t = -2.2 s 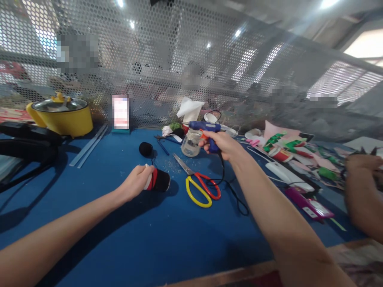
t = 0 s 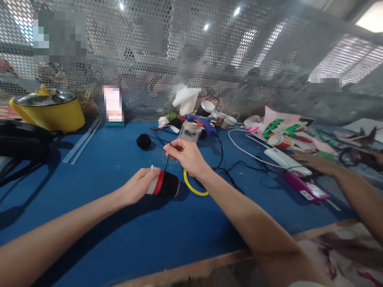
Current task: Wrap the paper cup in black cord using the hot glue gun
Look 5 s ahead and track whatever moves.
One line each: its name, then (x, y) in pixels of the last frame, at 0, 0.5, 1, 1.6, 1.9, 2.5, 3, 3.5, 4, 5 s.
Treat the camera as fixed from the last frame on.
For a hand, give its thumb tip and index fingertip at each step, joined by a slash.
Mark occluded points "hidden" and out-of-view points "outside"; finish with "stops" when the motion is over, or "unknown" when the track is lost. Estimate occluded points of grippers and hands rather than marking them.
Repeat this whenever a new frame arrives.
paper cup wrapped in black cord: (163, 183) (165, 183) (166, 183) (165, 182) (165, 182) (154, 171) (163, 165) (159, 167) (158, 172) (160, 179)
left hand: (161, 168)/(155, 184) (162, 169)/(156, 186) (162, 172)/(155, 188) (161, 171)/(153, 187) (161, 172)/(154, 187) (149, 157)/(148, 163) (161, 174)/(164, 165) (158, 161)/(162, 164) (156, 161)/(157, 169) (160, 167)/(155, 180)
right hand: (165, 147)/(167, 151) (160, 152)/(164, 157) (157, 159)/(161, 162) (159, 159)/(162, 161) (157, 162)/(161, 166) (162, 155)/(160, 152) (166, 169)/(165, 158) (163, 179)/(163, 157) (163, 174)/(161, 162) (172, 157)/(167, 159)

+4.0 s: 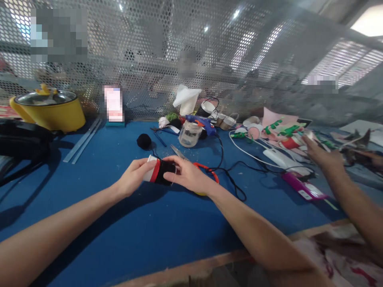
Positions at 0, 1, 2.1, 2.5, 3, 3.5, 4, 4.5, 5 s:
blue hot glue gun: (203, 123) (203, 123) (200, 137) (190, 160) (186, 169) (186, 172) (184, 176) (186, 172) (186, 170)
left hand: (158, 160)/(159, 169) (161, 167)/(156, 179) (155, 160)/(153, 173) stops
right hand: (164, 174)/(162, 162) (174, 157)/(168, 159) (196, 152)/(192, 149) (185, 174)/(188, 176) (184, 180)/(191, 189) (185, 180)/(187, 185) (184, 184)/(186, 187) (185, 180)/(188, 185) (185, 179)/(191, 186)

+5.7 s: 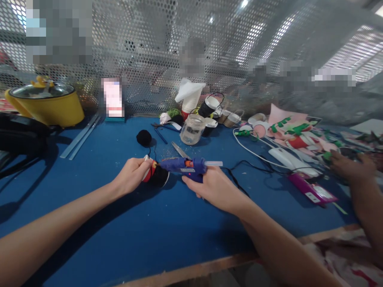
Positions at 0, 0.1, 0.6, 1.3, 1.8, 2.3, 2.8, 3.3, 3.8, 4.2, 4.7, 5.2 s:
blue hot glue gun: (188, 167) (188, 170) (188, 167) (190, 164) (189, 164) (185, 173) (183, 176) (188, 169) (189, 161) (187, 160) (190, 160) (193, 153)
right hand: (186, 177)/(192, 186) (186, 178)/(190, 186) (187, 178)/(191, 186) (186, 176)/(194, 184) (186, 176)/(193, 184) (185, 184)/(192, 191) (185, 185)/(190, 193) (186, 180)/(190, 186) (185, 174)/(194, 183) (183, 172)/(188, 177) (185, 174)/(191, 178) (186, 169)/(191, 174)

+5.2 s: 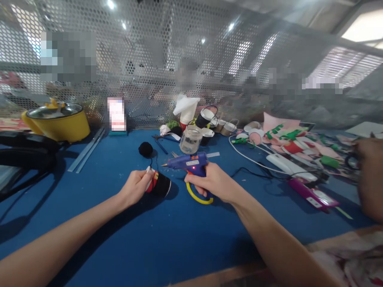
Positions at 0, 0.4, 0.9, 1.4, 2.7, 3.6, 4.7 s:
paper cup wrapped in black cord: (158, 183) (156, 182) (155, 183) (158, 183) (164, 189) (164, 188) (162, 182)
blue hot glue gun: (192, 163) (200, 134) (199, 131) stops
left hand: (154, 170)/(149, 184) (152, 169)/(147, 185) (152, 169)/(146, 184) (155, 173)/(147, 189) (160, 174)/(152, 191) (157, 177)/(146, 194) (154, 174)/(146, 192)
right hand: (187, 177)/(192, 182) (195, 142)/(197, 145) (195, 126)/(195, 135) (167, 149)/(167, 162) (163, 159)/(163, 164) (159, 166)/(163, 174) (168, 155)/(162, 167)

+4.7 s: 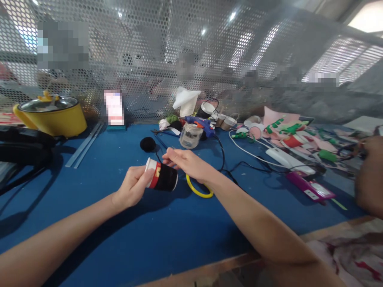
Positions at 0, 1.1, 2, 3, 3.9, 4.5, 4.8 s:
paper cup wrapped in black cord: (162, 176) (158, 178) (158, 186) (155, 198) (153, 190) (160, 189) (156, 181)
blue hot glue gun: (203, 124) (203, 124) (203, 124) (203, 124) (203, 124) (199, 124) (202, 116)
left hand: (153, 168)/(145, 186) (159, 166)/(156, 176) (162, 171)/(156, 183) (164, 183)/(155, 195) (160, 175)/(156, 185) (165, 177)/(156, 188) (161, 169)/(151, 182)
right hand: (167, 149)/(162, 161) (159, 192)/(160, 169) (141, 136)/(142, 141) (160, 142)/(162, 137) (161, 127)/(160, 128) (198, 124)/(199, 133) (201, 123)/(202, 127)

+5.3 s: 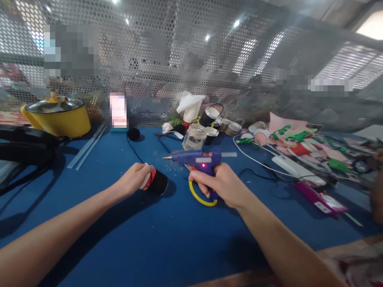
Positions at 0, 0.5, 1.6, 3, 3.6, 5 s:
blue hot glue gun: (200, 160) (186, 182) (183, 188) (189, 181) (190, 179) (188, 184)
right hand: (192, 173)/(192, 181) (180, 191)/(186, 196) (180, 195)/(186, 199) (183, 190)/(191, 197) (184, 189)/(191, 196) (182, 193)/(188, 197)

